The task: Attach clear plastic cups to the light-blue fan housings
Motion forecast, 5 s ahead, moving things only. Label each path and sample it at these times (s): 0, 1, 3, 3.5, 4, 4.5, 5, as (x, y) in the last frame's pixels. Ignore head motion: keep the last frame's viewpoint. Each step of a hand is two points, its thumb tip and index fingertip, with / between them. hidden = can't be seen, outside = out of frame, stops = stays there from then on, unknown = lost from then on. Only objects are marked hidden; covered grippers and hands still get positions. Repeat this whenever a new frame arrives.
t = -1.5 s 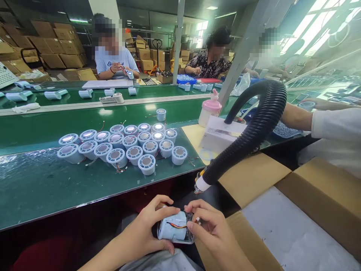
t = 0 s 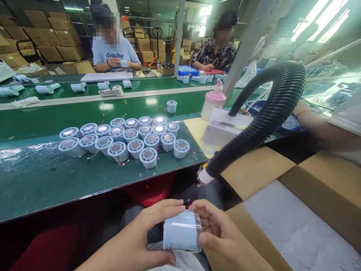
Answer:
light-blue fan housing: (148, 157) (148, 157) (146, 157) (149, 194) (161, 203) (172, 212) (180, 219)
left hand: (171, 265)/(180, 209) (172, 263)/(182, 214) (154, 160)/(147, 153) (149, 179)/(154, 183) unknown
right hand: (200, 238)/(188, 214) (196, 207)/(175, 228) unknown

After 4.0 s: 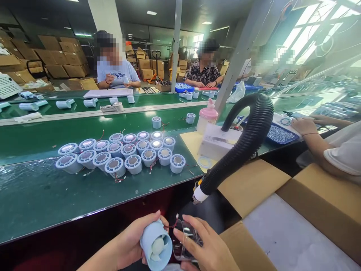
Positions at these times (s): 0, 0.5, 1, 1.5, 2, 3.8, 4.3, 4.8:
light-blue fan housing: (157, 224) (169, 234) (178, 241) (178, 249) (179, 251) outside outside outside
clear plastic cup: (186, 240) (184, 240) (189, 243) (190, 250) (192, 253) outside outside outside
light-blue fan housing: (115, 168) (115, 168) (115, 168) (115, 168) (115, 168) (115, 168) (113, 176) (133, 269)
right hand: (181, 263)/(172, 230) (180, 239)/(185, 251) (194, 248)/(193, 242) outside/(188, 238) outside/(189, 234) unknown

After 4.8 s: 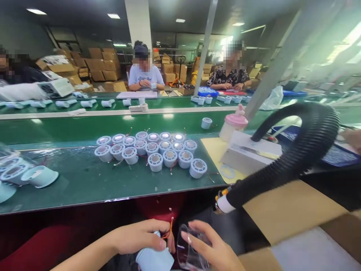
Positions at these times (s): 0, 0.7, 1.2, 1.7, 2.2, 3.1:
light-blue fan housing: (155, 257) (190, 240) (195, 239) (200, 251) (202, 253) (204, 260)
clear plastic cup: hidden (208, 247) (207, 243) (211, 255) (213, 258) (216, 266)
left hand: (170, 249)/(170, 252) outside/(200, 229) (195, 261)/(197, 221) outside/(199, 227) outside/(197, 229) outside/(202, 242)

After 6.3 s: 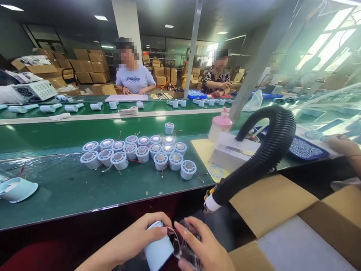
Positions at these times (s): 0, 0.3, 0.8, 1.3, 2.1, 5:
light-blue fan housing: (157, 245) (168, 238) (177, 243) (180, 239) (200, 221) (33, 190)
clear plastic cup: (187, 244) (189, 241) (190, 248) (191, 242) (208, 226) (41, 190)
light-blue fan housing: (119, 160) (119, 160) (119, 160) (119, 160) (119, 160) (164, 246)
left hand: (169, 227)/(172, 232) (175, 243)/(179, 234) outside/(188, 229) (179, 264)/(182, 221) (196, 237)/(197, 202) (171, 227)/(175, 230)
right hand: outside/(170, 232) (180, 256)/(179, 251) (187, 236)/(206, 251) (192, 269)/(186, 241) (204, 244)/(207, 224) unknown

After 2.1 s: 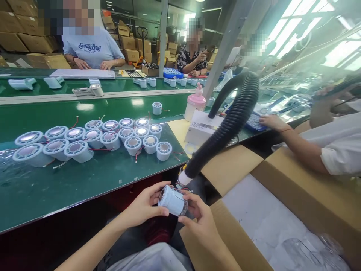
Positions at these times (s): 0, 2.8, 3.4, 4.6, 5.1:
light-blue fan housing: (171, 200) outside hidden hidden hidden
clear plastic cup: (179, 203) outside hidden hidden hidden
light-blue fan housing: (79, 151) (134, 234) (157, 220) (166, 229) (165, 229)
clear plastic cup: hidden hidden (173, 221) (177, 230) (176, 229)
left hand: (170, 214)/(172, 182) (144, 212)/(151, 213) (167, 247)/(168, 207) (162, 265)/(167, 206) (162, 263)/(167, 206)

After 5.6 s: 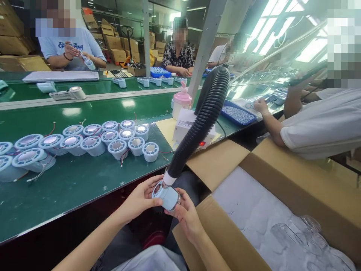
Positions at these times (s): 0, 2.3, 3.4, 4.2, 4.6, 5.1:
light-blue fan housing: (166, 196) outside hidden hidden hidden hidden
clear plastic cup: (172, 199) outside hidden hidden hidden hidden
light-blue fan housing: hidden (110, 255) (147, 228) (147, 243) (147, 243) (148, 246)
clear plastic cup: hidden (151, 231) (160, 227) (161, 240) (161, 240) (163, 243)
left hand: (164, 202)/(166, 177) (121, 228)/(131, 229) (150, 251)/(152, 207) outside/(150, 215) outside/(151, 215) outside/(152, 219)
right hand: (175, 205)/(174, 191) (148, 241)/(140, 224) (156, 251)/(155, 227) (161, 266)/(157, 224) (164, 237)/(160, 223) (163, 213)/(163, 230)

